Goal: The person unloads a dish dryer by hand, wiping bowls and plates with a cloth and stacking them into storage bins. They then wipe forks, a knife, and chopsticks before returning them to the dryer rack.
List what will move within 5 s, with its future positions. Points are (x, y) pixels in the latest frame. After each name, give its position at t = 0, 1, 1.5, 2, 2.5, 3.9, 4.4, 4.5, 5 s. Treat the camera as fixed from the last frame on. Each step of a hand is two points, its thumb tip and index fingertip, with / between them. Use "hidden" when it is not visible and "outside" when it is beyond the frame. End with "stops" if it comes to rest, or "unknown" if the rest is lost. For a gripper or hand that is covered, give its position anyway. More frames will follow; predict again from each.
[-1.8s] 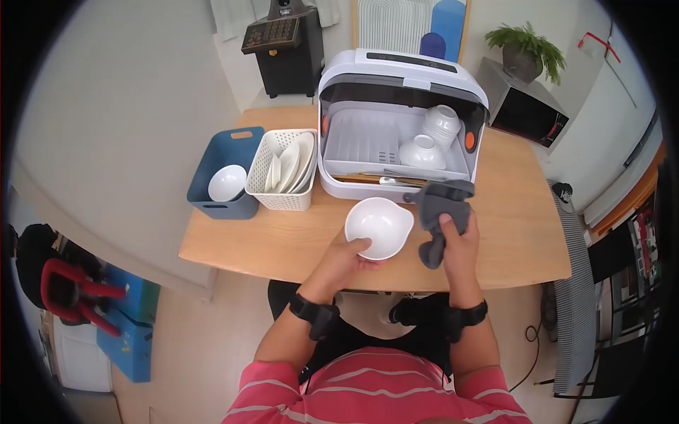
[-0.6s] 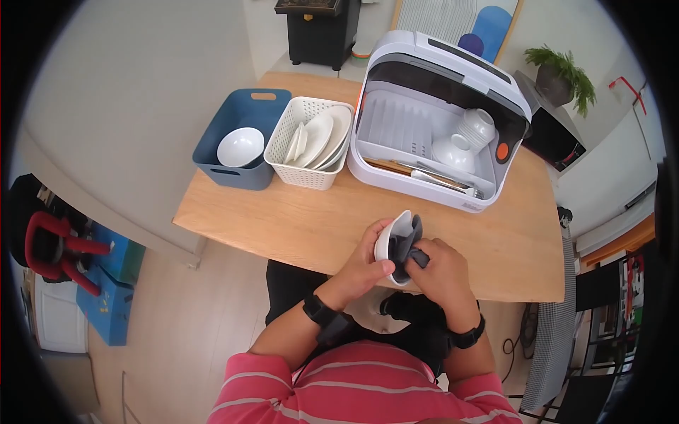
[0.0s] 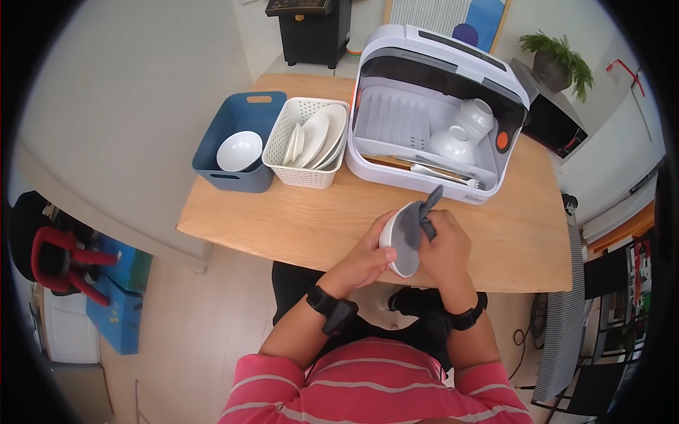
gray cloth: (414, 229) (503, 246) (506, 246) (506, 246) (503, 245) (496, 245) (486, 215) (456, 208) (411, 239)
white bowl with a lip: (401, 240) (467, 150) (466, 148) (454, 143) stops
white bowl with a lip: (240, 152) (240, 152) (240, 152) (240, 152) (240, 152) (227, 117) (392, 219) (413, 234) (411, 258)
left hand: (393, 248)/(403, 213) (481, 179)/(464, 124) (458, 162)/(472, 132) (463, 150)/(452, 115) (458, 150)/(446, 119) (210, 124)/(206, 124) (375, 229)/(385, 205) (396, 238)/(409, 219) (388, 219)/(414, 226)
right hand: (418, 228)/(425, 219) (503, 256)/(513, 252) (503, 258)/(514, 254) (503, 258)/(514, 253) (502, 258)/(513, 253) (502, 256)/(508, 250) (497, 221)/(515, 206) (468, 222)/(482, 199) (425, 235)/(420, 221)

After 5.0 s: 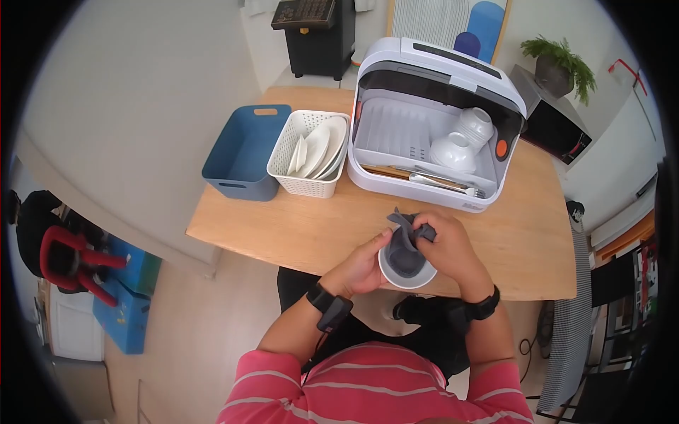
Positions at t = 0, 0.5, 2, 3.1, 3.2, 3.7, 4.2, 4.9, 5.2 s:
gray cloth: (406, 246) (421, 245) (506, 250) stops
white bowl with a lip: (407, 265) (400, 239) (460, 151) (453, 152) stops
small white sauce dish: (295, 157) (295, 157) hidden hidden hidden hidden (299, 153) (296, 156) (289, 122)
left hand: (384, 227)/(411, 233) (379, 236)/(395, 215) (458, 172)/(481, 136) (321, 147)/(317, 138) (300, 138)/(290, 130) (322, 134)/(312, 134) (302, 167)/(287, 165) (297, 154)/(284, 150) (291, 137)/(280, 134)
right hand: (421, 243)/(416, 229) (429, 249)/(434, 234) (503, 266)/(508, 257) stops

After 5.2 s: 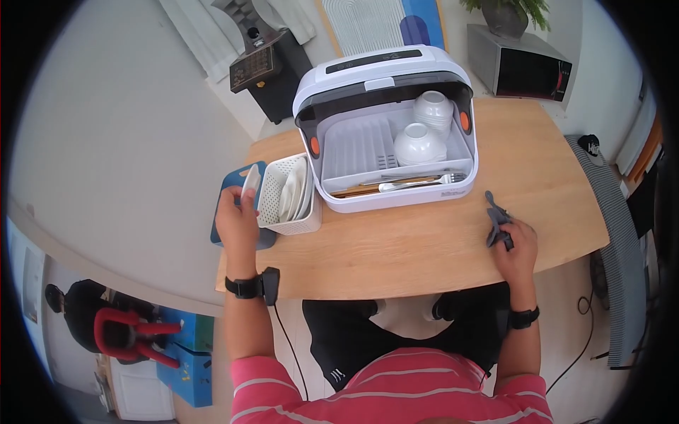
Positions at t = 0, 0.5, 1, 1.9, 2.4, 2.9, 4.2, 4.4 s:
gray cloth: (498, 225) (434, 246) (400, 246) (429, 243) (501, 235) stops
small white sauce dish: (251, 183) (417, 247) (407, 263) (394, 252) (411, 141) (421, 134) stops
left hand: (255, 195)/(247, 196) (417, 265)/(417, 252) (377, 238)/(408, 245) (369, 244)/(397, 245) (422, 154)/(397, 140) (432, 146)/(406, 123) (288, 191)/(286, 189) (283, 197)/(279, 196)
right hand: (504, 237)/(506, 227) (427, 247)/(427, 230) (406, 251)/(406, 231) (442, 247)/(436, 231) (510, 247)/(518, 232) stops

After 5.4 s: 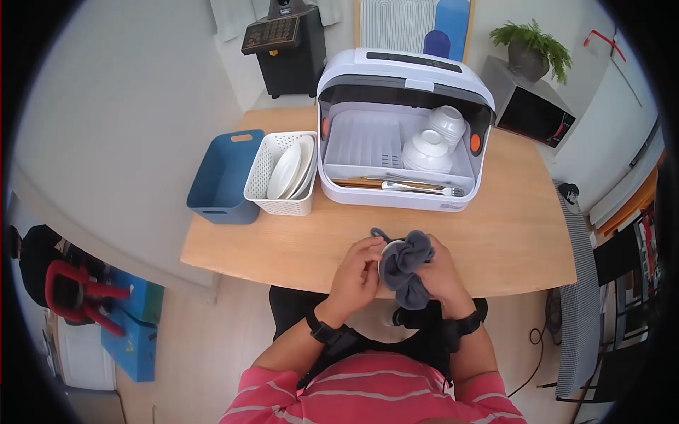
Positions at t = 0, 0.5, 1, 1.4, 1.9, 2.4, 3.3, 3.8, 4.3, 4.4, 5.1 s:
gray cloth: (407, 266) (371, 242) (364, 248) (472, 247) (480, 249) (482, 250) (477, 249) (478, 248) (480, 249) (480, 250) (455, 250)
small white sauce dish: (388, 262) (372, 255) (352, 233) (362, 237) (412, 169) (438, 145) (431, 140) stops
white saucer: (284, 170) (284, 170) (284, 170) (284, 170) (284, 170) (284, 170) (284, 170) (290, 163) (290, 162) (291, 159) (419, 241)
left hand: (375, 261)/(381, 254) (353, 226)/(377, 233) (335, 223)/(359, 220) (345, 229)/(363, 219) (418, 182)/(413, 157) (441, 158)/(444, 135) (288, 185)/(278, 173) (301, 175)/(292, 170) (290, 177)/(283, 174) (287, 173)/(281, 170) (388, 256)/(405, 249)
right hand: (401, 259)/(405, 245) (378, 242)/(382, 227) (377, 256)/(376, 241) (476, 254)/(485, 242) (486, 257)/(496, 249) (486, 258)/(495, 251) (484, 257)/(495, 246) (484, 255)/(494, 244) (486, 258)/(496, 248) (486, 259)/(496, 250) (465, 239)/(453, 229)

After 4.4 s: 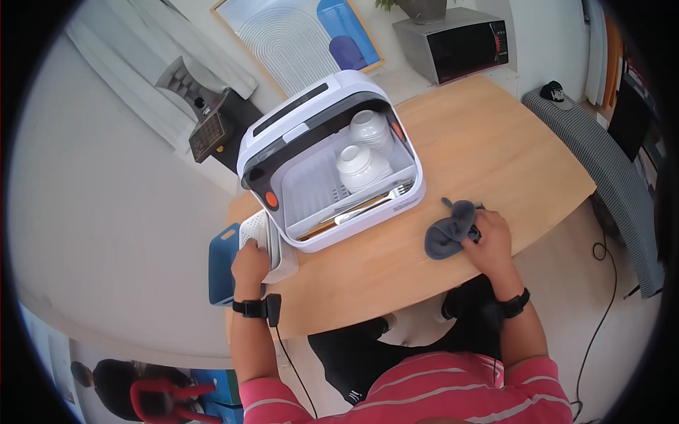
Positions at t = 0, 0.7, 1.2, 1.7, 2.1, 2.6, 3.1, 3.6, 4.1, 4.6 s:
gray cloth: (451, 230) (422, 245) (381, 267) (335, 270) (357, 281) (461, 224) (469, 219) stops
white saucer: (263, 235) (382, 254) (366, 280) (356, 276) (346, 270) (350, 273) (306, 179) (316, 169) (318, 173) (318, 180)
left hand: (260, 251)/(256, 250) (346, 286)/(354, 275) (325, 279)/(344, 264) (309, 280)/(333, 264) (304, 280)/(335, 262) (342, 293)/(342, 265) (303, 193)/(286, 164) (323, 182)/(301, 160) (332, 188)/(301, 165) (314, 216)/(292, 195)
right hand: (463, 235)/(469, 221) (424, 231)/(413, 226) (372, 269)/(375, 250) (330, 294)/(318, 276) (370, 311)/(356, 304) (460, 234)/(459, 220) (463, 234)/(465, 220) (467, 236)/(465, 222) (463, 234)/(464, 222) (461, 234)/(463, 222)

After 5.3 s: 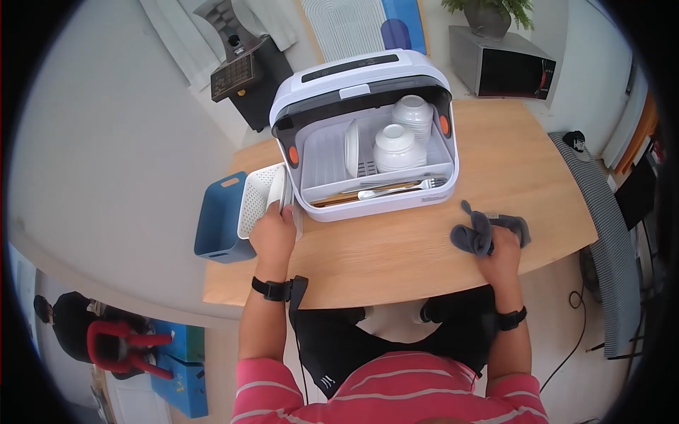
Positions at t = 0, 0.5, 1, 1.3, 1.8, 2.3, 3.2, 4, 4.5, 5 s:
gray cloth: (485, 232) (484, 233) (485, 232) (485, 232) (450, 241) (424, 248) (350, 273) (398, 253) (399, 255) (399, 271)
round white plate: (278, 191) (277, 193) (270, 192) (261, 189) (397, 253) (384, 252) (378, 245) (398, 272) (395, 273) (375, 252)
left hand: (288, 208)/(277, 205) (280, 207)/(276, 207) (265, 202)/(262, 201) (259, 209)/(254, 202) (383, 293)/(394, 283) (325, 258)/(361, 240) (328, 254)/(364, 247) (345, 251)/(379, 245) (341, 260)/(375, 251) (336, 266)/(363, 250)
right hand: (482, 243)/(486, 230) (481, 243)/(486, 230) (482, 243)/(487, 232) (481, 243)/(486, 231) (443, 232)/(430, 224) (412, 250)/(416, 238) (346, 299)/(337, 275) (391, 242)/(388, 217) (395, 242)/(396, 222) (399, 259)/(408, 239)

